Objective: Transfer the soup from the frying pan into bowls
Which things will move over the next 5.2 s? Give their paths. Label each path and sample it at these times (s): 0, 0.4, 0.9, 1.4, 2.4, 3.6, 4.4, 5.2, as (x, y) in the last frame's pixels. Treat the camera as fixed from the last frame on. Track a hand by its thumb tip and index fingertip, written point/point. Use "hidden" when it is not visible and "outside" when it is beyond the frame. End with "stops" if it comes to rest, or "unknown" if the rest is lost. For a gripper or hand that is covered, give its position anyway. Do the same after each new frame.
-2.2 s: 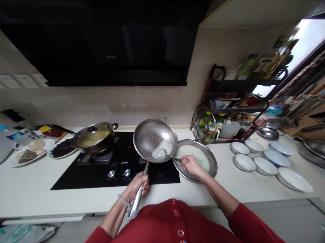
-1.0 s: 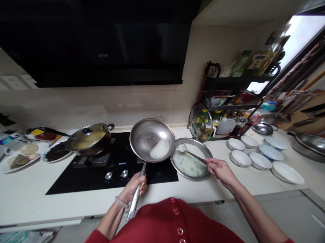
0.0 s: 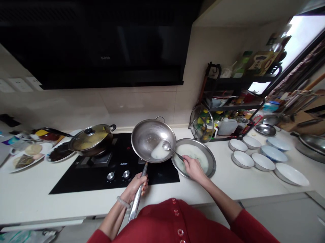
long-handled metal ladle: (177, 154) (174, 155) (177, 155) (183, 155) (196, 152) (176, 153) (182, 152) (202, 154)
right hand: (185, 161)/(181, 157) (182, 159)/(177, 158) (185, 160)/(182, 158) (193, 160)/(191, 158) (207, 161)/(203, 157) (183, 153)/(181, 152) (195, 151)/(193, 151) (211, 171)/(206, 163)

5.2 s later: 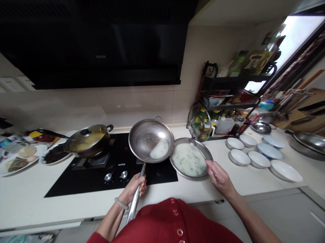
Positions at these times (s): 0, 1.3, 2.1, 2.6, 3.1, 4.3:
long-handled metal ladle: (200, 153) (178, 149) (195, 151) (198, 157) (184, 150) (181, 151)
right hand: (209, 170)/(203, 162) (188, 147)/(186, 147) (207, 151)/(206, 152) (207, 174)/(201, 168) (195, 153)/(192, 151) (194, 150)/(194, 151)

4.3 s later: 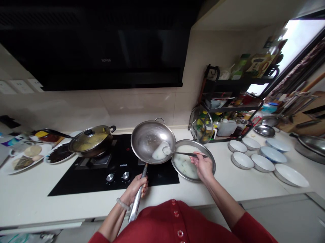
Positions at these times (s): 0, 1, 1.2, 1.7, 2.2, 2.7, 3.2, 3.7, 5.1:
long-handled metal ladle: (183, 153) (202, 154) (187, 152) (176, 153) (179, 153) (185, 153) (203, 160) (195, 151) (186, 153)
right hand: (196, 152)/(196, 152) (215, 160)/(213, 158) (200, 153)/(197, 152) (185, 151)/(184, 151) (189, 151)/(188, 151) (197, 153)/(197, 153) (211, 168)/(209, 164) (210, 155)/(206, 154) (200, 152)/(199, 153)

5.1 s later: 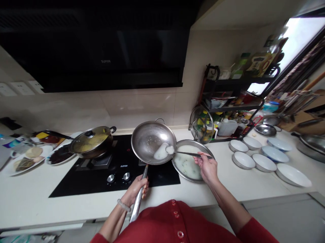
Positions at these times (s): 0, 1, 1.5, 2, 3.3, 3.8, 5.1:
long-handled metal ladle: (187, 153) (190, 153) (175, 152) (180, 153) (197, 153) (175, 149) (205, 159)
right hand: (201, 153)/(200, 153) (203, 157)/(199, 154) (184, 153)/(181, 152) (191, 151)/(189, 151) (211, 158)/(207, 155) (183, 152)/(181, 150) (216, 166)/(213, 162)

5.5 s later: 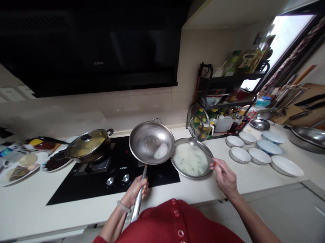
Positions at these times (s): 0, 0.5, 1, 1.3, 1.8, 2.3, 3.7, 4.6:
stainless steel frying pan: (152, 143) (152, 143) (151, 143) (151, 142) (150, 143) (151, 140) (166, 142) (173, 139)
long-handled metal ladle: (203, 151) (179, 150) (176, 153) (182, 152) (201, 162) (200, 158) (217, 154) (201, 153)
left hand: (150, 180)/(146, 180) (150, 181)/(146, 180) (149, 181)/(146, 180) (149, 182)/(146, 180) (149, 184)/(148, 180) (145, 186)/(144, 180) (164, 193)/(162, 190) (167, 192)/(166, 187)
right hand: (215, 165)/(211, 159) (187, 152)/(185, 150) (186, 151)/(186, 151) (194, 152)/(194, 152) (213, 170)/(210, 166) (209, 173)/(204, 167) (232, 156)/(229, 155) (211, 164)/(204, 160)

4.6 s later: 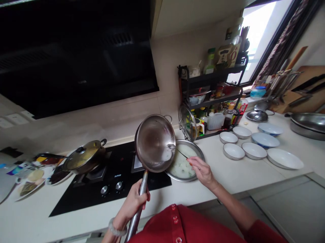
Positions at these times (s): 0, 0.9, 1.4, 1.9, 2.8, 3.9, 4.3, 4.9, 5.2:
stainless steel frying pan: (155, 143) (164, 139) (161, 139) (161, 138) (158, 140) (163, 141) (159, 141) (154, 139) (155, 139)
long-handled metal ladle: (183, 155) (182, 154) (187, 162) (186, 160) (191, 160) (186, 161) (200, 165) (190, 160) (184, 159)
left hand: (148, 197)/(147, 192) (151, 195)/(151, 189) (150, 194)/(149, 188) (150, 192)/(148, 186) (156, 192)/(152, 189) (154, 193)/(151, 189) (152, 187)/(150, 182) (146, 181)/(146, 176) (147, 179)/(147, 174)
right hand: (192, 165)/(185, 161) (197, 166)/(188, 160) (201, 174)/(193, 168) (199, 172)/(191, 167) (200, 174)/(197, 169) (199, 173)/(192, 168) (213, 181)/(207, 175) (204, 176)/(197, 171) (198, 171)/(190, 167)

